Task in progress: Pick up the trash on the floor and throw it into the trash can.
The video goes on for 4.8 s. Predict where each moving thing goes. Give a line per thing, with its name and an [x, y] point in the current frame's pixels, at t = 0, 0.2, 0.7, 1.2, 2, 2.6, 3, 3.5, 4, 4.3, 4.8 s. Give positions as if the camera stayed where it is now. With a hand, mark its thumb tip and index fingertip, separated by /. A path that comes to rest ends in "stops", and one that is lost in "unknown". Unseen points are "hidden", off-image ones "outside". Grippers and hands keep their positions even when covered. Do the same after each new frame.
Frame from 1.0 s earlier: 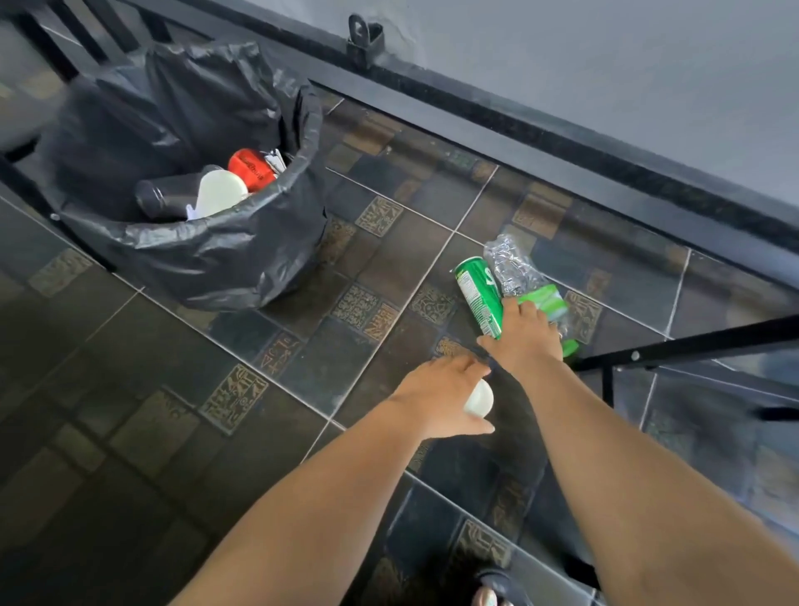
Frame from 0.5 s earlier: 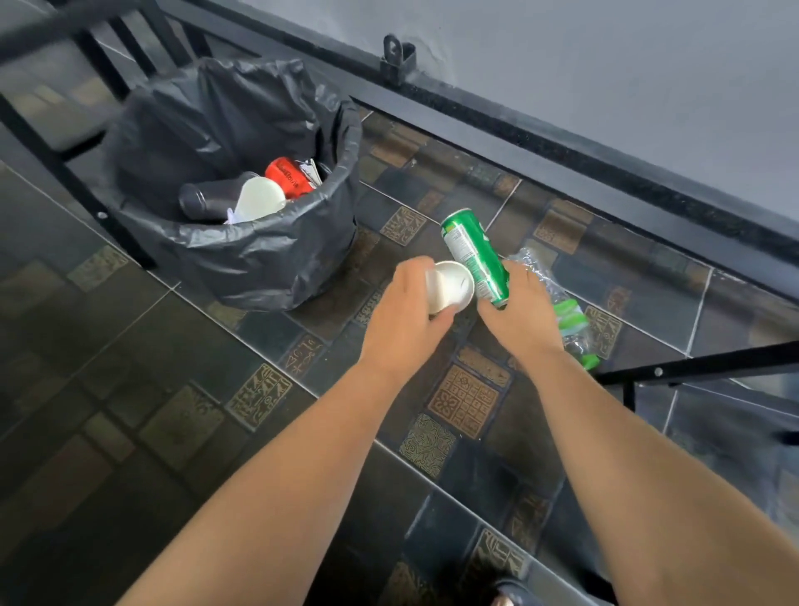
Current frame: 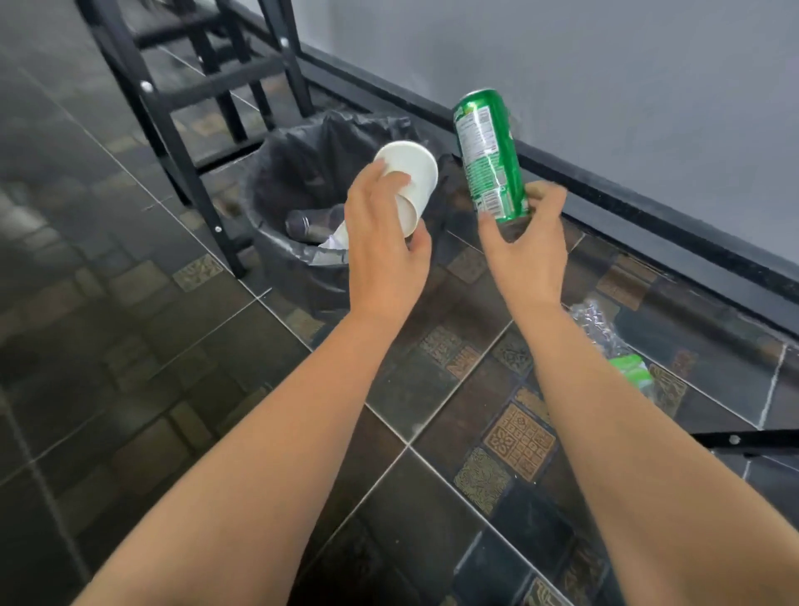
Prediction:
trash can with black liner: [327, 212] [327, 212] [327, 212] [355, 217] [475, 258] stops
white paper cup: [407, 177] [346, 172] [414, 272] stops
green soda can: [489, 156] [418, 135] [388, 195] [514, 238] stops
crushed clear bottle with green label: [621, 356] [621, 356] [621, 356] [621, 356] [598, 329] [586, 353] [597, 305] [618, 218] [460, 248] [481, 243] [481, 243]
left hand: [414, 228]/[401, 183] [351, 216]/[336, 168] [288, 178]/[274, 168] [295, 201]/[271, 180] [403, 228]/[369, 194] [400, 223]/[364, 194] [400, 224]/[364, 197] [400, 226]/[364, 198] [397, 223]/[365, 200] [395, 225]/[366, 199] [385, 238]/[378, 198]
right hand: [483, 212]/[522, 191] [423, 175]/[453, 145] [404, 171]/[417, 154] [434, 192]/[435, 166] [595, 325]/[626, 313] [585, 395]/[602, 364] [589, 328]/[612, 320] [601, 270]/[627, 250] [456, 270]/[470, 236] [535, 220]/[562, 191] [557, 212]/[565, 182]

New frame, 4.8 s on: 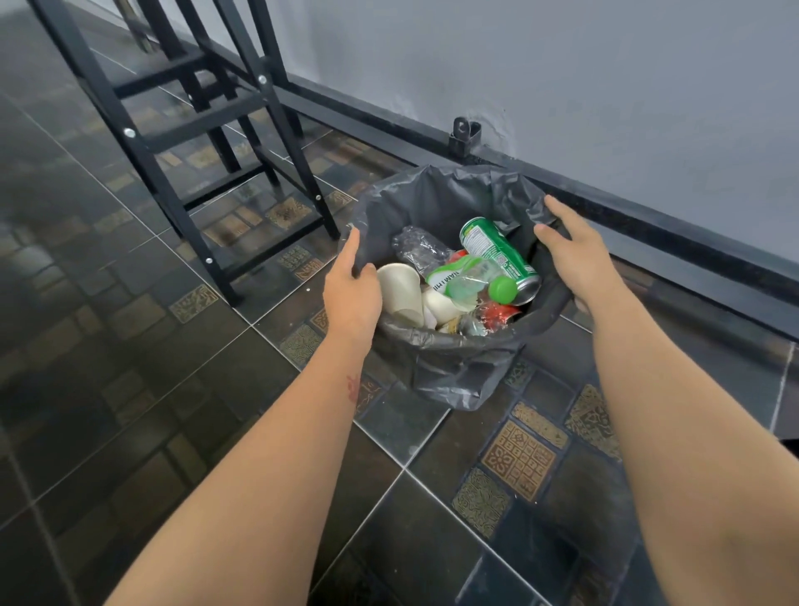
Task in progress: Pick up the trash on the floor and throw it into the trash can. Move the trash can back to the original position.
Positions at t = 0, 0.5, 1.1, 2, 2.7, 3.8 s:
trash can with black liner: [459, 277] [447, 249] hidden hidden hidden hidden
left hand: [366, 265]/[357, 226] [335, 208]/[329, 171] unknown
right hand: [537, 227]/[544, 197] [552, 211]/[564, 173] unknown

